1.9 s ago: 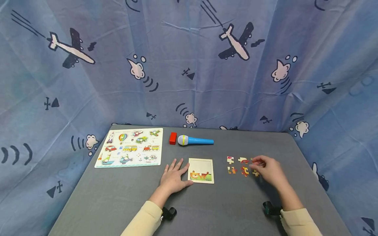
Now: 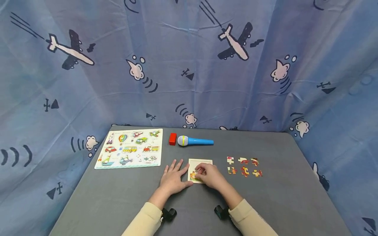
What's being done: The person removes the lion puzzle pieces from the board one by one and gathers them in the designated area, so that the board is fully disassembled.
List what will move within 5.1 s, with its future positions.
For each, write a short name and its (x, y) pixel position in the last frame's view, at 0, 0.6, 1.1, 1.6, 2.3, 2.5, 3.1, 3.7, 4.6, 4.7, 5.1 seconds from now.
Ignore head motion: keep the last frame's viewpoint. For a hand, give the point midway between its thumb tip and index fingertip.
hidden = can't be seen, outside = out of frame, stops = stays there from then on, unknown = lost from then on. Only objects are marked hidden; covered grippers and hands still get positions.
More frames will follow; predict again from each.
orange and green corner jigsaw piece: (194, 176) (194, 175) (195, 173) (210, 172) (231, 180) stops
right hand: (201, 173) (200, 174) (200, 170) (216, 168) (237, 176) (239, 177) (240, 176) (225, 167) (204, 175) stops

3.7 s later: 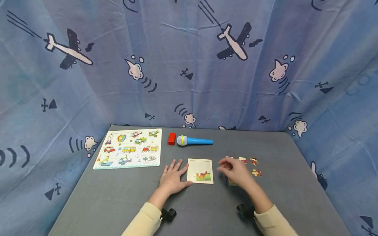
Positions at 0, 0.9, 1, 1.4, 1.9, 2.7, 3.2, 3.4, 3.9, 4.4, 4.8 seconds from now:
green and red edge jigsaw piece: (200, 177) (200, 175) (200, 176) (201, 176) (201, 174) (235, 175) (244, 181) stops
right hand: (224, 167) (204, 175) (204, 176) (204, 177) (205, 172) (240, 172) (249, 178) (251, 179) (247, 172) (224, 169) (213, 173)

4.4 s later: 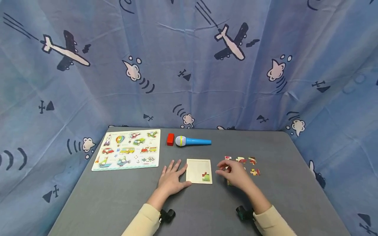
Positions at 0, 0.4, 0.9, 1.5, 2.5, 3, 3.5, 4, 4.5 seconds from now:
green and red corner jigsaw piece: (206, 177) (206, 177) (207, 176) (207, 175) (207, 173) (219, 172) (238, 175) (253, 179) (259, 184)
right hand: (223, 169) (211, 173) (209, 177) (211, 175) (212, 172) (226, 170) (242, 171) (258, 174) (264, 180)

